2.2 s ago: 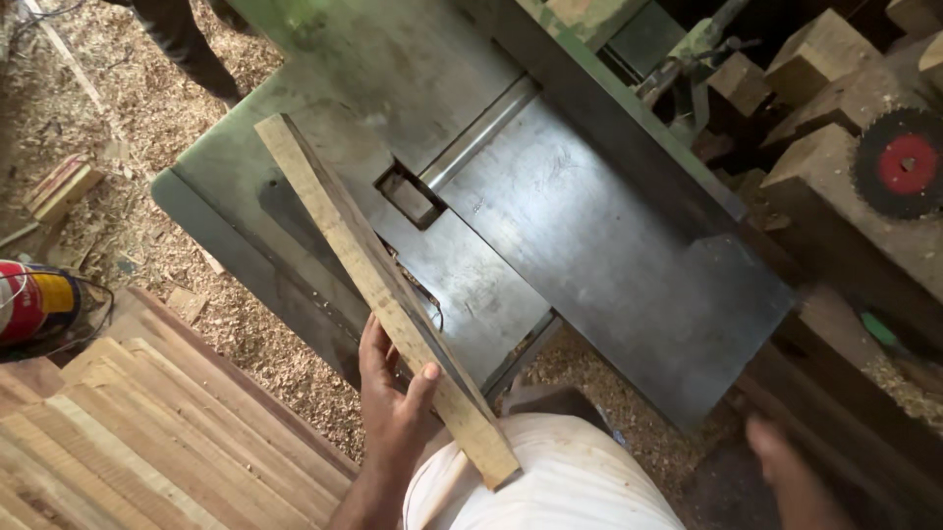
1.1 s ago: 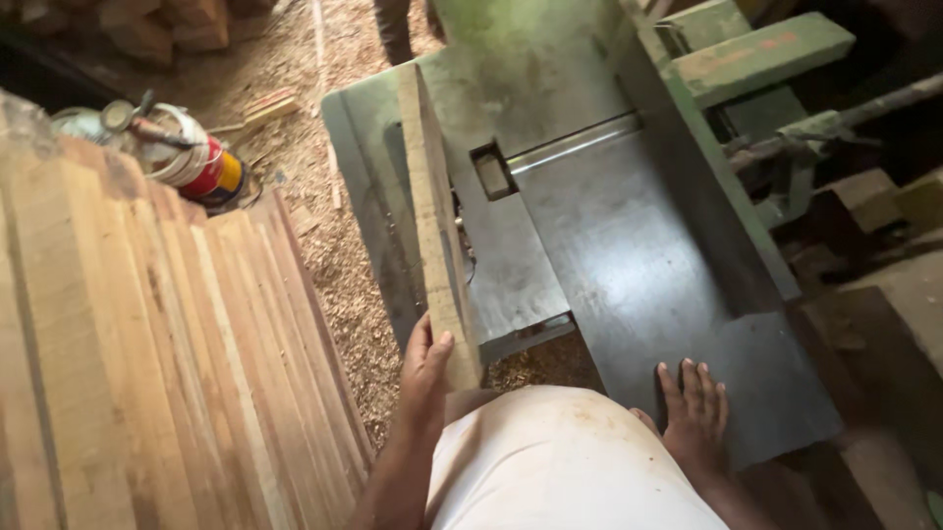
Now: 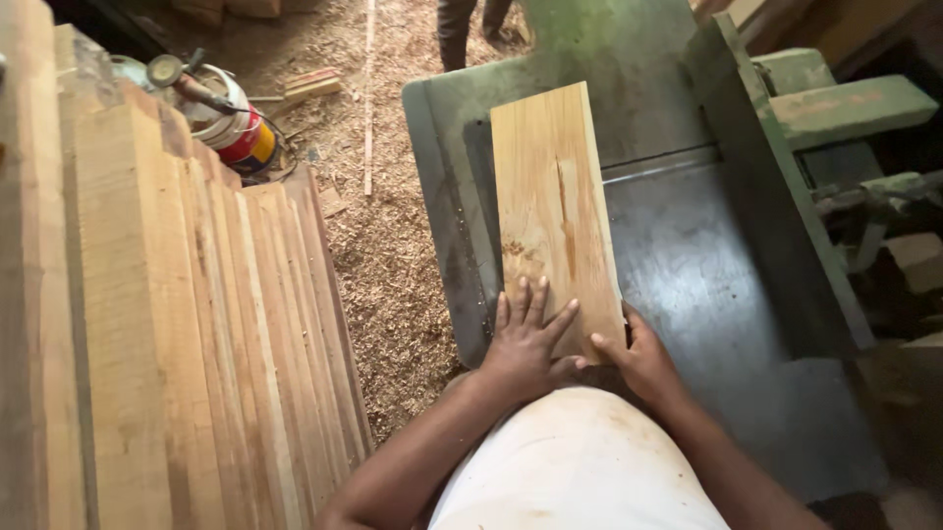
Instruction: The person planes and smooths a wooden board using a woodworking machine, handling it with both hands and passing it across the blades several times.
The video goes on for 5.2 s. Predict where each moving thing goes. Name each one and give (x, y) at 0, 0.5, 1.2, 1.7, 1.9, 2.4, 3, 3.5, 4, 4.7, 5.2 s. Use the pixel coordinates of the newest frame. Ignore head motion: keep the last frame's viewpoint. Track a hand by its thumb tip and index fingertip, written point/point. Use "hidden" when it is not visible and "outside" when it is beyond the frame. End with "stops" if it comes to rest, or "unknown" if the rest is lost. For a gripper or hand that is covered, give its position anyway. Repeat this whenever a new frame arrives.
left hand: (584, 364)/(574, 300) (550, 333)/(560, 277) (556, 158)/(545, 109) (539, 251)/(560, 200) (539, 342)/(567, 299) (552, 357)/(574, 308) (544, 357)/(566, 306) (558, 199)/(561, 152) (552, 177)/(551, 134) (550, 184)/(559, 148) (571, 317)/(582, 276)
right hand: (594, 337)/(608, 299) (564, 341)/(594, 292) (562, 340)/(579, 299) (568, 337)/(580, 296) (572, 334)/(582, 294) (578, 332)/(585, 299) (579, 331)/(586, 297) (582, 332)/(590, 298) (585, 329)/(592, 295) (588, 326)/(595, 292) (589, 322)/(596, 290)

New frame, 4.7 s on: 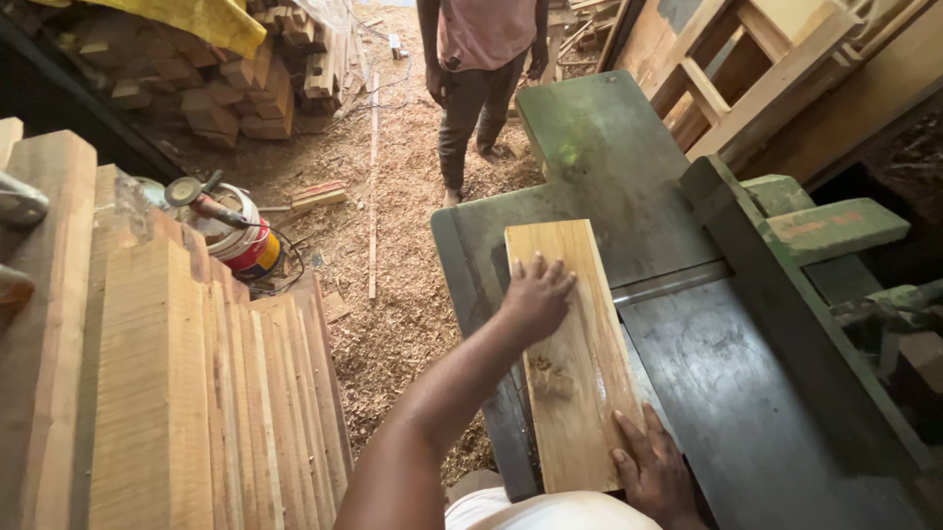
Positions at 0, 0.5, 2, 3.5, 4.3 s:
left hand: (568, 306)/(573, 271) (605, 449)/(610, 402) (554, 449)/(534, 397) (532, 420)/(525, 400) (530, 419)/(525, 399)
right hand: (618, 452)/(621, 415) (618, 447)/(621, 412) (600, 469)/(605, 430) (609, 452)/(638, 411) (609, 453)/(639, 411)

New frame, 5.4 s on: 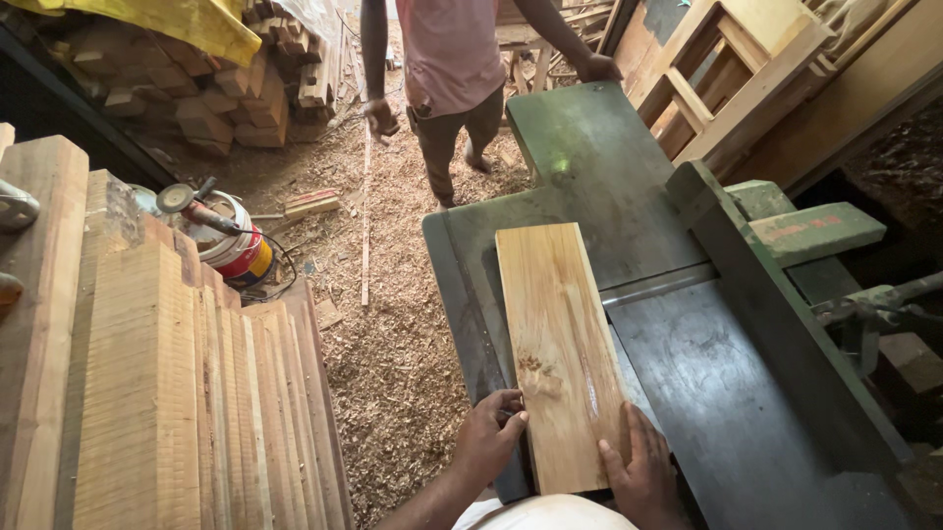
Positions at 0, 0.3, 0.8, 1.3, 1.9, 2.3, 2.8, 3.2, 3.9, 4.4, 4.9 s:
short wooden board: (560, 350) (563, 344) (545, 351) (527, 379) (509, 442) (591, 448) (589, 455) (596, 458) (603, 467) (599, 457) (591, 456)
left hand: (526, 413)/(518, 392) (530, 425)/(521, 384) (517, 423)/(494, 376) (491, 490)/(470, 447) outside outside outside outside outside outside outside
right hand: (605, 444)/(632, 405) (612, 433)/(632, 399) (617, 466)/(619, 438) (586, 525)/(592, 482) outside outside outside outside outside outside outside

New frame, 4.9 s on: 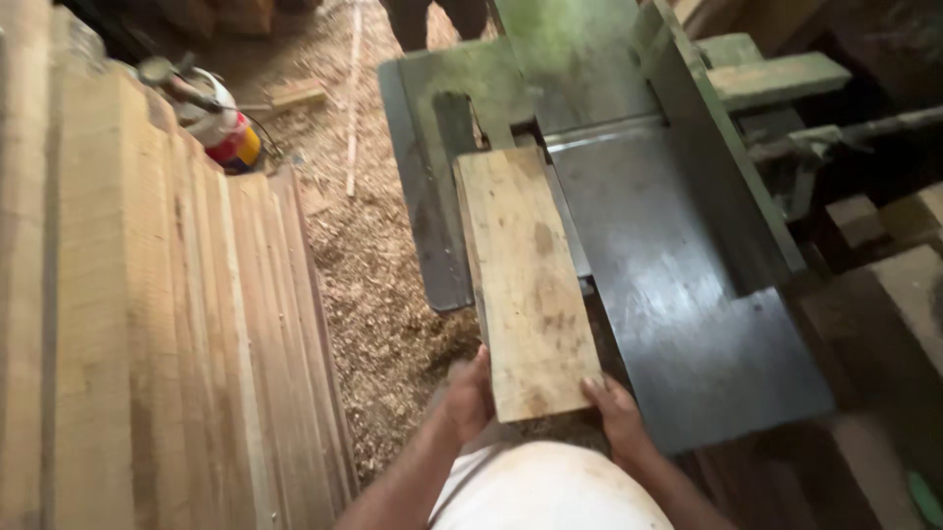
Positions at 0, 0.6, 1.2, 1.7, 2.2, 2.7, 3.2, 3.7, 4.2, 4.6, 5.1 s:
short wooden board: (523, 277) (533, 272) (616, 305) (730, 335) (858, 334) (729, 287) (726, 243) (720, 222) (709, 183) (698, 157) (692, 143)
left hand: (484, 352)/(519, 365) (490, 353)/(511, 359) (583, 312)/(542, 287) (739, 369)/(731, 278) (830, 291)/(822, 272) (745, 263)/(677, 235) (771, 238)/(688, 197) (774, 227)/(691, 183) (759, 188)/(681, 152) (743, 163)/(669, 134) (731, 143)/(661, 117)
right hand: (590, 385)/(578, 380) (597, 386)/(584, 371) (729, 431)/(748, 385) (800, 495)/(844, 440) (807, 506)/(870, 463) (784, 421)/(838, 387) (774, 367)/(821, 333) (766, 355)/(806, 298) (753, 309)/(788, 249) (741, 279)/(774, 217) (730, 254)/(760, 193)

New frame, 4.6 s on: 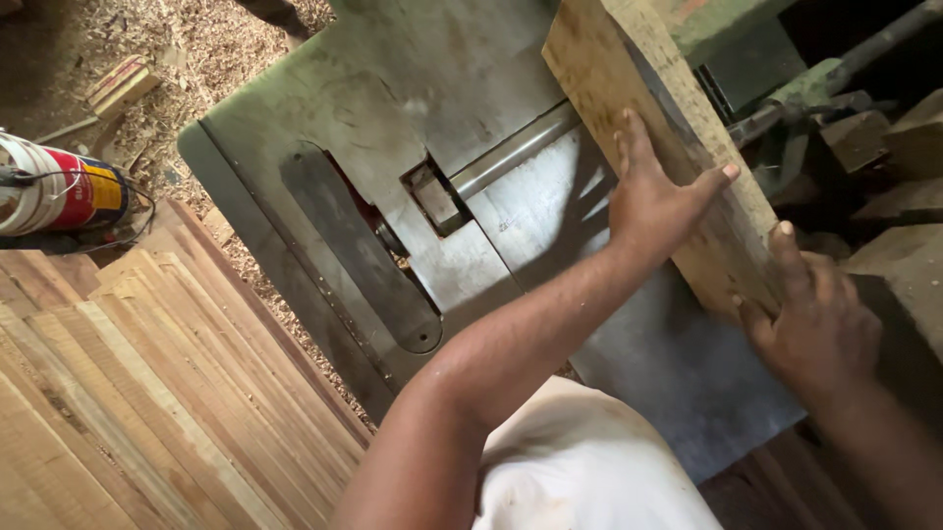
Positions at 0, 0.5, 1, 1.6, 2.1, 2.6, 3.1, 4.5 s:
short wooden board: (666, 144) (654, 120) (641, 91) (636, 72) (604, 53) (575, 33) (560, 13) (330, 317)
left hand: (736, 170)/(618, 111) (714, 131)/(600, 79) (693, 93)/(583, 48) (657, 41)/(563, 1) outside unknown
right hand: (741, 307)/(781, 225) (725, 277)/(760, 192) (705, 243)/(739, 152) (676, 196)/(709, 98) (631, 132)/(651, 20) (603, 72)/outside (582, 22)/outside (579, 281)/(627, 230)

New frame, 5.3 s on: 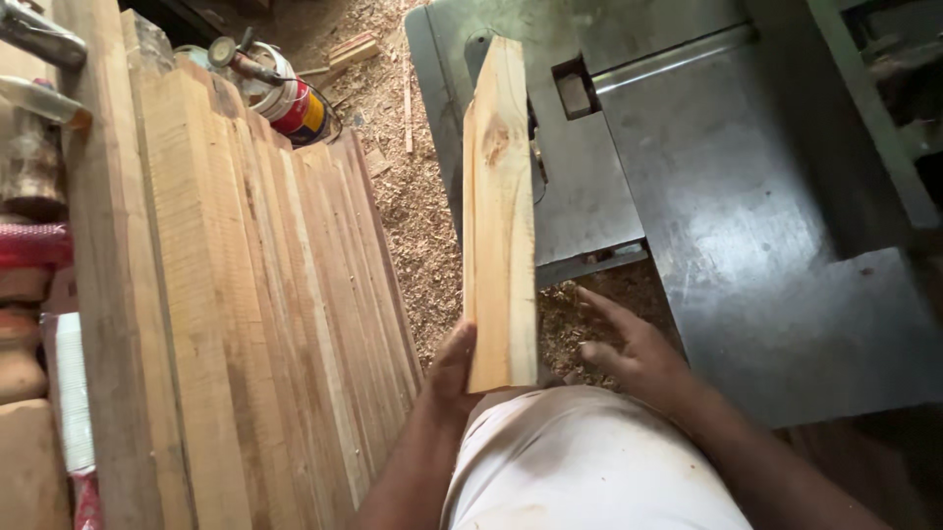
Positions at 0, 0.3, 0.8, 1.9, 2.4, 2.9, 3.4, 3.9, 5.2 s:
short wooden board: (500, 221) (517, 240) (644, 251) (795, 248) (794, 231) (800, 204) (800, 191) (797, 179) (772, 123)
left hand: (474, 324)/(512, 304) (490, 340)/(518, 316) (585, 330)/(555, 273) (794, 242)/(756, 188) (831, 207)/(822, 133) (832, 188)/(823, 116) (829, 178)/(818, 110) (825, 165)/(814, 97) (800, 104)/(788, 44)
right hand: (587, 352)/(587, 293) (578, 399)/(567, 313) (740, 362)/(724, 288) (777, 365)/(802, 330) (748, 309)/(808, 257) (753, 286)/(818, 232) (758, 275)/(821, 221) (747, 259)/(812, 205) (724, 200)/(789, 146)

